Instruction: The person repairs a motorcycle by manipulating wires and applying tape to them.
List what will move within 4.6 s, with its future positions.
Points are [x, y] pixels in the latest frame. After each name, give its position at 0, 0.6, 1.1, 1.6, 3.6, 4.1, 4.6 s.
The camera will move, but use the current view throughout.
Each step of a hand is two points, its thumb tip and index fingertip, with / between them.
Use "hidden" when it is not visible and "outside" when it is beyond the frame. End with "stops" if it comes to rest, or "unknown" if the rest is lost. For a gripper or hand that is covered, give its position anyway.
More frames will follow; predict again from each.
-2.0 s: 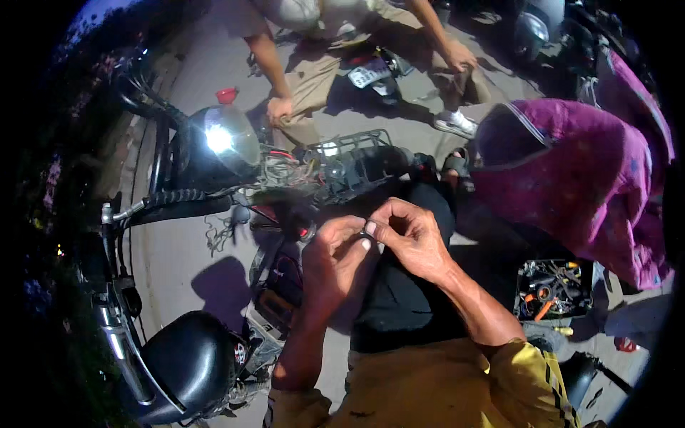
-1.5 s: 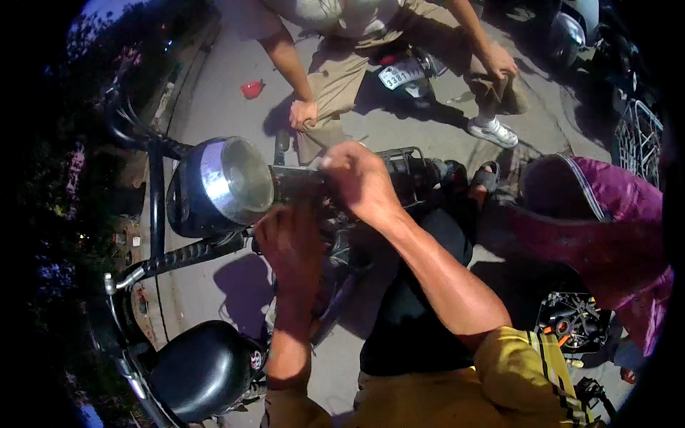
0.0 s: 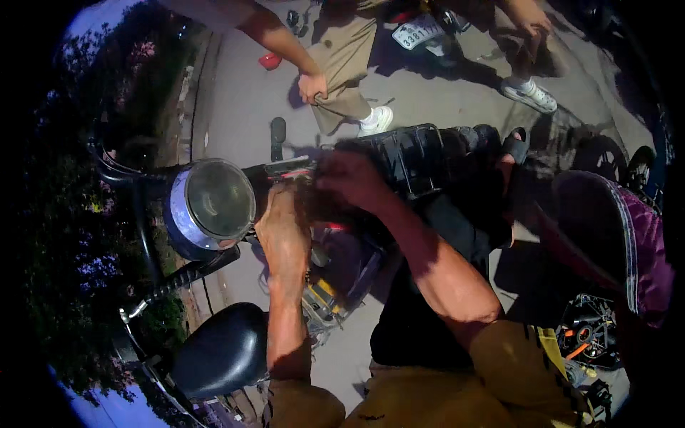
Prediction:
left hand: [297, 209]/[297, 188] [301, 207]/[289, 185] [296, 205]/[292, 182] [303, 200]/[291, 182] [301, 196]/[300, 192] [303, 200]/[296, 193] [302, 194]/[304, 187]
right hand: [319, 183]/[320, 172] [315, 194]/[318, 186] [314, 189]/[317, 181] [311, 188]/[313, 178] [327, 191]/[321, 181] stops

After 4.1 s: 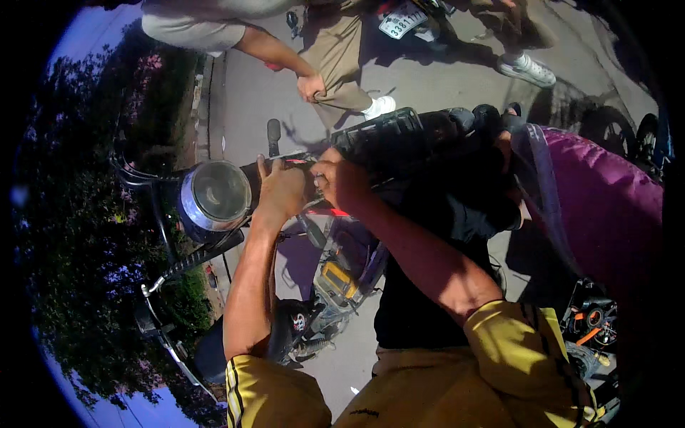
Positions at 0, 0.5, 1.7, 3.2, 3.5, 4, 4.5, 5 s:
left hand: [303, 190]/[297, 185] [300, 184]/[302, 178] [305, 179]/[299, 175] [305, 186]/[303, 179] stops

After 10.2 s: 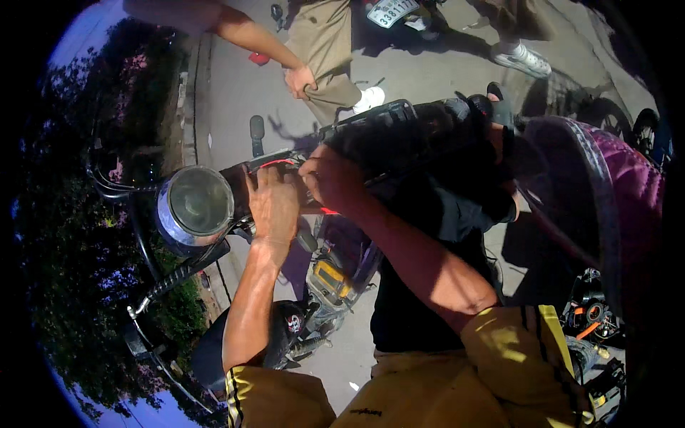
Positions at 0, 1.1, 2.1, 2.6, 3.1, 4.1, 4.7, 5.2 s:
bundle of coloured wires: [291, 168] [293, 168] [301, 167] [308, 164] [319, 160] [295, 172] [281, 179] [279, 181]
left hand: [286, 186]/[286, 176] [293, 190]/[289, 180] [294, 187]/[287, 175] [303, 179]/[298, 178] [305, 172]/[301, 173] [335, 215]/[324, 196] [338, 244]/[325, 226] [331, 243]/[320, 223]
right hand: [307, 177]/[305, 174] [308, 177]/[305, 172] [354, 132]/[351, 123] [381, 123]/[385, 109] [361, 163]/[363, 136] [320, 173]/[310, 140] [298, 189]/[280, 174] [291, 181]/[287, 174]

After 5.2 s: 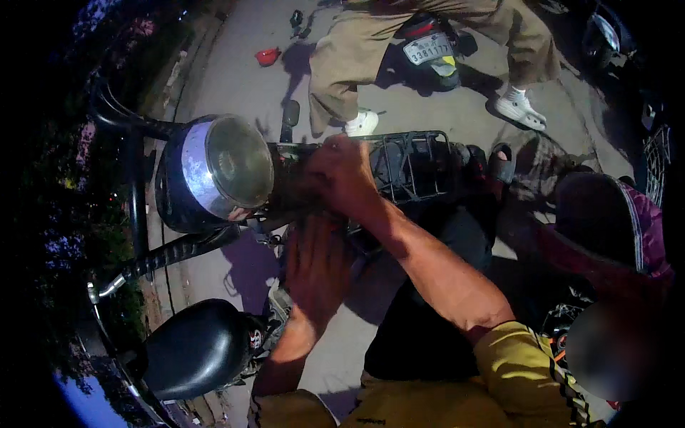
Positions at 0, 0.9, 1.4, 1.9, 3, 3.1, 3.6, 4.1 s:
bundle of coloured wires: [298, 177] [329, 172] [330, 173] [330, 179] [310, 180] [310, 174] [314, 169] [316, 182]
left hand: [344, 255]/[337, 232] [323, 213]/[320, 180] [325, 198]/[327, 166] [318, 189]/[317, 166] [309, 236]/[306, 203] [311, 226]/[308, 197] [325, 215]/[321, 192] [324, 285]/[323, 267]
right hand: [311, 180]/[309, 172] [361, 153]/[363, 136] [326, 176]/[316, 162] [347, 162]/[341, 153] [333, 198]/[318, 165] [334, 196]/[319, 166] [331, 187]/[320, 167] [331, 199]/[318, 173]

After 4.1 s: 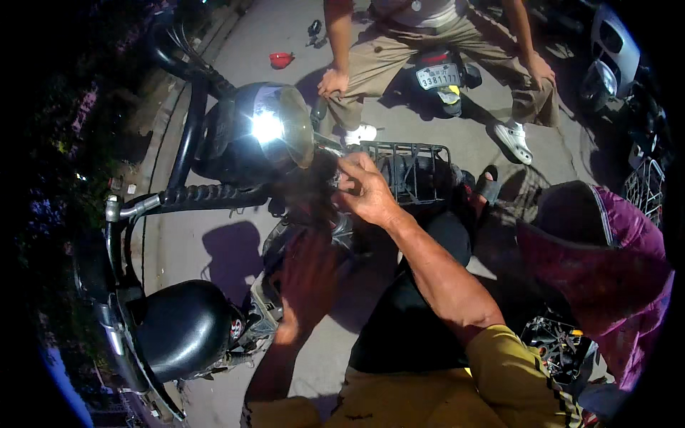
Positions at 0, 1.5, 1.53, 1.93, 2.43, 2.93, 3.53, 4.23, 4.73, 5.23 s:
bundle of coloured wires: [330, 174] [331, 169] [331, 168] [327, 168] [324, 164] [302, 151] [304, 149] [316, 151] [316, 151] hidden
motorcycle handlebar with round headlight: [255, 134] [255, 134] [255, 134] [255, 134] [258, 133] [258, 94] [258, 92] [259, 89] [277, 84] [287, 82]
left hand: [324, 271]/[327, 253] [278, 208]/[286, 209] [274, 206]/[287, 209] [159, 311]/[162, 299] [152, 302]/[149, 285] [132, 243]/[104, 232] [140, 241]/[104, 238] [261, 201]/[235, 187] [265, 175]/[254, 163] [267, 178]/[260, 173]
right hand: [340, 192]/[334, 167] [332, 193]/[334, 159] [332, 193]/[334, 158] [331, 185]/[333, 159] [330, 183]/[333, 152] [327, 154]/[318, 141] [328, 166]/[330, 144] [344, 165]/[350, 146] [357, 177]/[360, 165] [372, 179]/[372, 180]

